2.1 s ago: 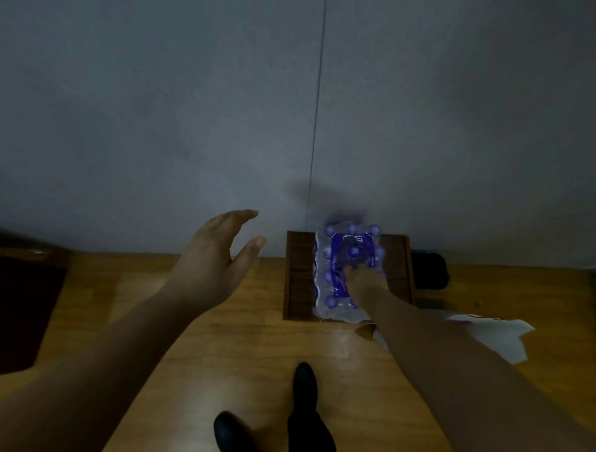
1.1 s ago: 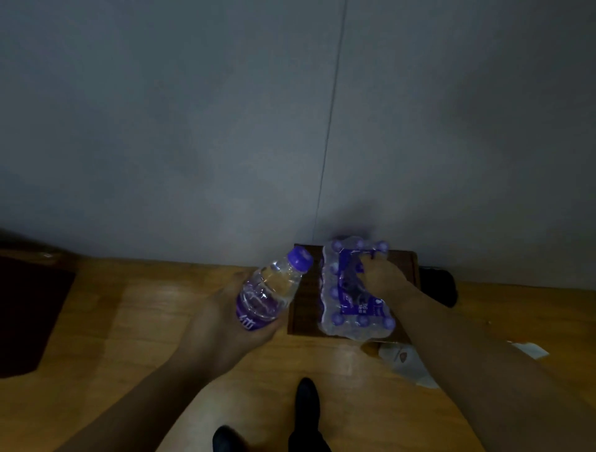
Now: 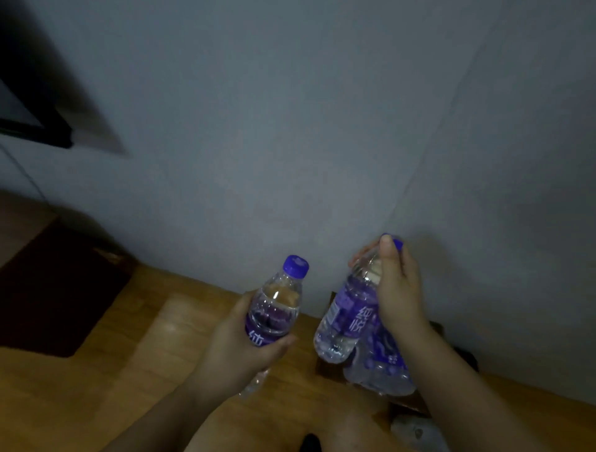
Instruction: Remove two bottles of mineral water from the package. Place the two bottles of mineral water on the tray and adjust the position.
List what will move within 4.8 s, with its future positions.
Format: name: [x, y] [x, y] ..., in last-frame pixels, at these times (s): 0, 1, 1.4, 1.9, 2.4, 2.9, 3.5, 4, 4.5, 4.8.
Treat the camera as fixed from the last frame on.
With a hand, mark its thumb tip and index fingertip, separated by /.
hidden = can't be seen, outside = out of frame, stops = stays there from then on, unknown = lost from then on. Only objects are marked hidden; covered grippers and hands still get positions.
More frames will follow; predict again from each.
water bottle with purple cap and label: [273, 314] outside outside outside outside outside outside outside stops
water bottle with purple cap and label: [355, 303] outside outside outside outside outside outside outside outside outside
left hand: [293, 348]/[277, 295] outside outside outside outside outside outside outside outside outside
right hand: [383, 236]/[365, 250] outside outside outside outside outside outside outside outside outside

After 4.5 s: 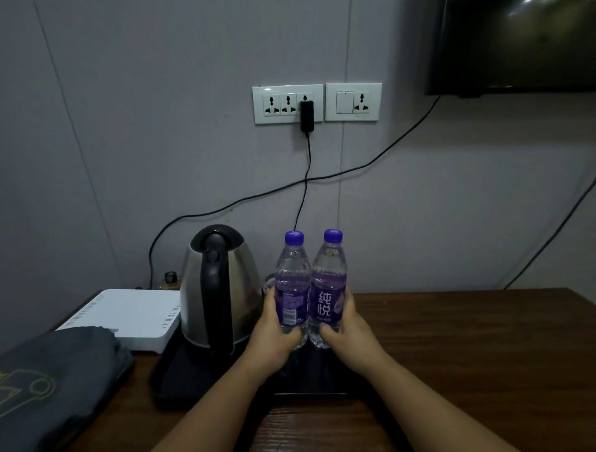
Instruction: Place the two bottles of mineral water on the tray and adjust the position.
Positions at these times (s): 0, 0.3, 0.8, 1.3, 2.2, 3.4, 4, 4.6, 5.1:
left hand: [308, 327]/[290, 282] [313, 327]/[291, 291] [310, 331]/[289, 298] [305, 333]/[288, 300] [301, 332]/[281, 298] [298, 330]/[280, 304] stops
right hand: [313, 323]/[327, 280] [306, 330]/[321, 299] [306, 336]/[315, 292] [307, 337]/[315, 297] [310, 333]/[321, 293] [319, 332]/[324, 294] [315, 333]/[334, 289] [318, 331]/[330, 289] [317, 331]/[329, 291]

